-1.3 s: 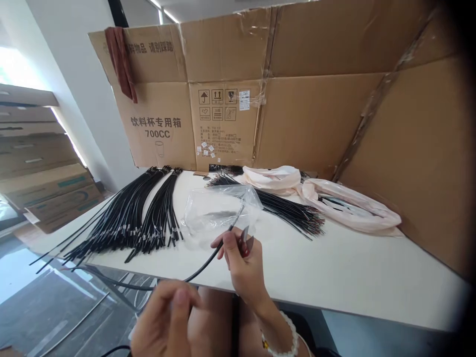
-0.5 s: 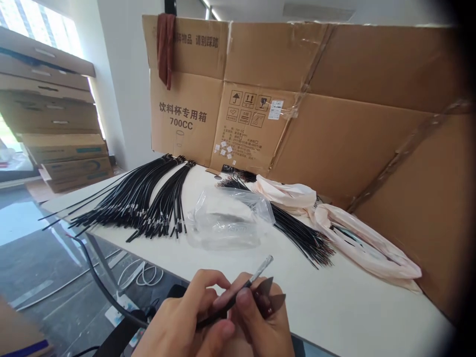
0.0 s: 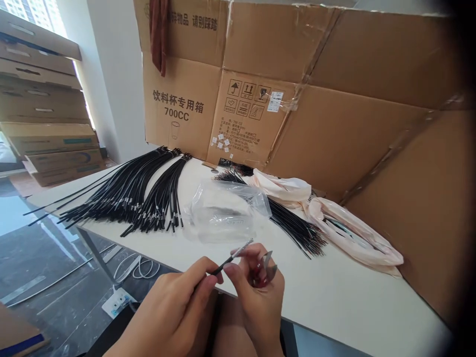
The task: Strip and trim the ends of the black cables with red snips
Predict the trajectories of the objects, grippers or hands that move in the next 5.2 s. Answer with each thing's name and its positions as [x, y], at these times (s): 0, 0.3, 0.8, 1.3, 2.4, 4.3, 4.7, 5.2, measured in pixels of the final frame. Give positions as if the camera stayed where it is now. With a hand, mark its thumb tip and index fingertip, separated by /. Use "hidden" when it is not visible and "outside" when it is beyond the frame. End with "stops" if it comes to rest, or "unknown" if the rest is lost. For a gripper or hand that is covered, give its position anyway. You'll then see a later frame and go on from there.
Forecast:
black cable: [214, 272] [219, 276] [217, 272] [219, 275] [212, 272] [205, 253] [206, 256] [199, 259]
red snips: [264, 270] [275, 288] [259, 317] [277, 283] [261, 286] [235, 318] [245, 323] [252, 284]
left hand: [214, 278]/[217, 293] [220, 286]/[207, 314] [218, 279]/[208, 307] [217, 283]/[214, 306] [207, 280]/[207, 293] [203, 258]/[203, 263] [202, 262]/[207, 256] [192, 255]/[205, 252]
right hand: [222, 257]/[231, 261] [237, 258]/[249, 233] [229, 268]/[248, 243] [237, 259]/[243, 267] [221, 259]/[234, 265] [221, 272]/[212, 264] [223, 271]/[217, 268] [214, 251]/[216, 260]

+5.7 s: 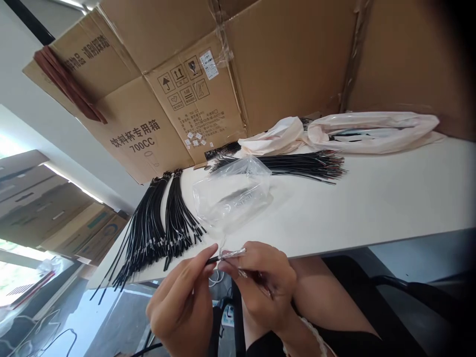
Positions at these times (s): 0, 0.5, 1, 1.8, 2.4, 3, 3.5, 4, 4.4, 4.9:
black cable: [211, 261] [216, 266] [220, 267] [220, 264] [199, 260] [195, 262] [213, 262] [218, 269] [211, 263] [211, 239]
red snips: [262, 286] [261, 310] [275, 297] [277, 287] [259, 247] [238, 240] [239, 236] [235, 230] [236, 224] [244, 218]
left hand: [207, 258]/[216, 251] [213, 263]/[218, 257] [216, 262]/[224, 263] [213, 262]/[222, 262] [202, 258]/[218, 248] [199, 260]/[213, 264] [213, 259]/[221, 264] [219, 265]/[223, 272] [210, 258]/[212, 257] [211, 242]/[217, 242]
right hand: [223, 261]/[227, 273] [232, 270]/[226, 274] [230, 264]/[233, 260] [228, 266]/[226, 269] [237, 234]/[220, 256] [229, 216]/[207, 259] [218, 240]/[227, 255] [220, 257]/[226, 259] [211, 258]/[224, 255] [217, 229]/[229, 235]

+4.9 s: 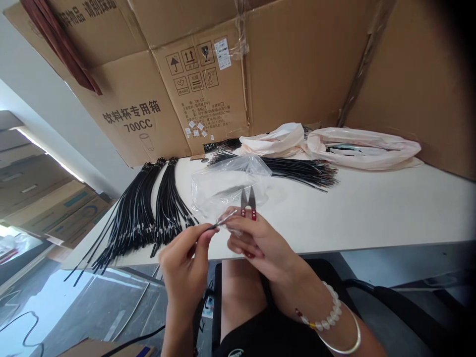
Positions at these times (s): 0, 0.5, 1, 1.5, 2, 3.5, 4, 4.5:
black cable: [211, 228] [202, 227] [209, 235] [209, 244] [191, 234] [197, 237] [176, 189] [158, 149]
red snips: [248, 210] [245, 265] [239, 275] [249, 295] [277, 248] [231, 223] [261, 196] [257, 180]
left hand: [209, 231]/[216, 232] [198, 225]/[215, 241] [206, 232]/[218, 242] [205, 236]/[219, 245] [193, 231]/[204, 233] [200, 234]/[209, 236] unknown
right hand: [220, 217]/[230, 226] [222, 249]/[216, 221] [222, 236]/[213, 231] [231, 254]/[216, 258] [240, 238]/[234, 242] [192, 246]/[203, 241] [247, 198]/[251, 210] [255, 179]/[243, 184]

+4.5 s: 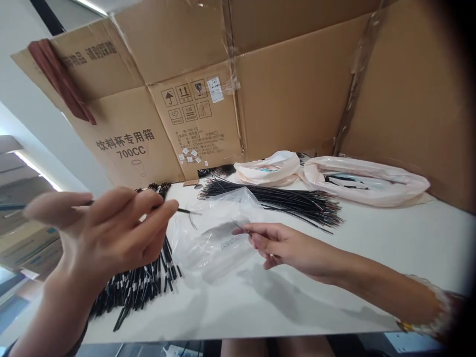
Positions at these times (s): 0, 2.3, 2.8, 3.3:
black cable: [119, 204] hidden hidden [180, 204]
red snips: [247, 230] [219, 221] stops
right hand: [243, 231]/[231, 231] [223, 219]/[222, 224] [221, 223]/[221, 227] [222, 222]/[227, 227]

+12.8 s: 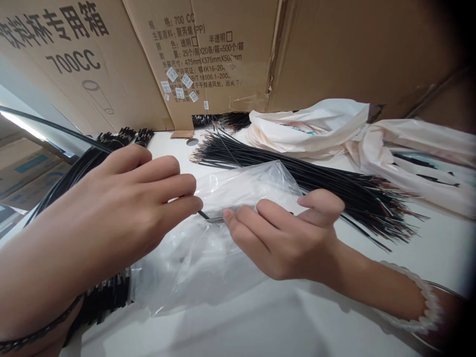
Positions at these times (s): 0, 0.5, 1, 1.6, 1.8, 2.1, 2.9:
red snips: [229, 219] [231, 213] [272, 196] [370, 271] [368, 282] [369, 295] [402, 315]
right hand: [232, 218]/[242, 222] [242, 212]/[249, 222] [278, 195]/[278, 194] [371, 277]/[365, 269] [365, 288]/[353, 270] [367, 294]/[363, 295] [321, 321]/[315, 274]

